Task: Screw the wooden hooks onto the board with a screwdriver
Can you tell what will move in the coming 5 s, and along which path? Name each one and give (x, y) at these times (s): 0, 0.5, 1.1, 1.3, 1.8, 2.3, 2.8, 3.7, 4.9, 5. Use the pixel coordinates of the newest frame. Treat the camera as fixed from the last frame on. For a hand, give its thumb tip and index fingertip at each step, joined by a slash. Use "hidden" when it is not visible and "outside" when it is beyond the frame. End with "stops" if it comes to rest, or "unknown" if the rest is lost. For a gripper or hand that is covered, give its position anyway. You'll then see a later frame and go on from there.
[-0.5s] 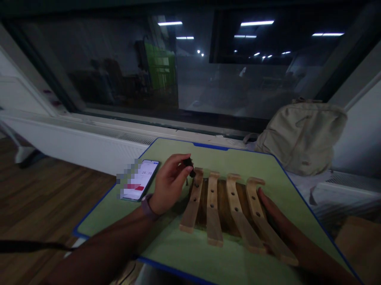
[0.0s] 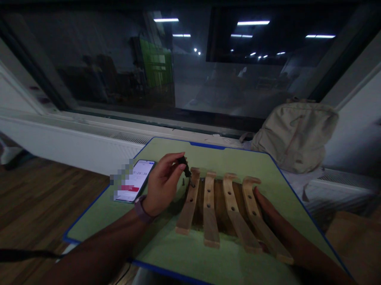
left hand: (185, 165)/(183, 154) (183, 164)/(182, 151) (183, 167)/(182, 154) (182, 165)/(180, 152) (181, 165)/(178, 148) (180, 164)/(180, 154) (179, 164)/(178, 153) (179, 165)/(178, 154) (183, 167)/(183, 159) (182, 166)/(181, 156)
right hand: (258, 243)/(259, 192) (256, 248)/(258, 190) (254, 249)/(256, 188) (255, 251)/(256, 189) (252, 249)/(255, 188) (253, 251)/(256, 189) (250, 247)/(256, 189) stops

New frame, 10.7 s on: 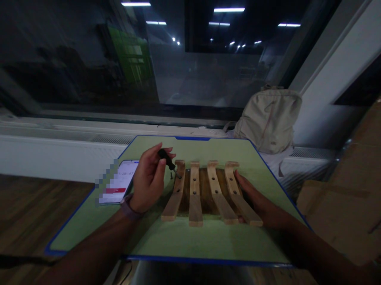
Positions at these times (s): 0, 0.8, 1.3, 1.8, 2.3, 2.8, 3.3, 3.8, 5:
left hand: (166, 161)/(165, 145) (168, 162)/(166, 154) (169, 162)/(166, 154) (169, 163)/(164, 156) (172, 167)/(169, 156) (170, 164)/(168, 154) (170, 163)/(166, 152) stops

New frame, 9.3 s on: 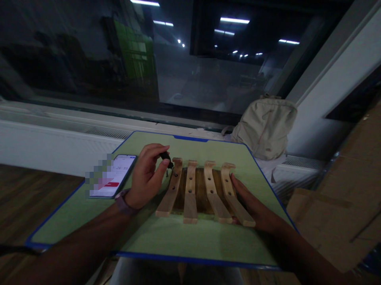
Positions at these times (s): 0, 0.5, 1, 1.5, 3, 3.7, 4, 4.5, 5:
left hand: (168, 160)/(169, 148) (168, 161)/(166, 149) (171, 162)/(166, 150) (170, 161)/(166, 149) (167, 162)/(164, 148) (168, 166)/(166, 156) (165, 164)/(167, 152) (165, 164)/(168, 149) (165, 162)/(166, 145)

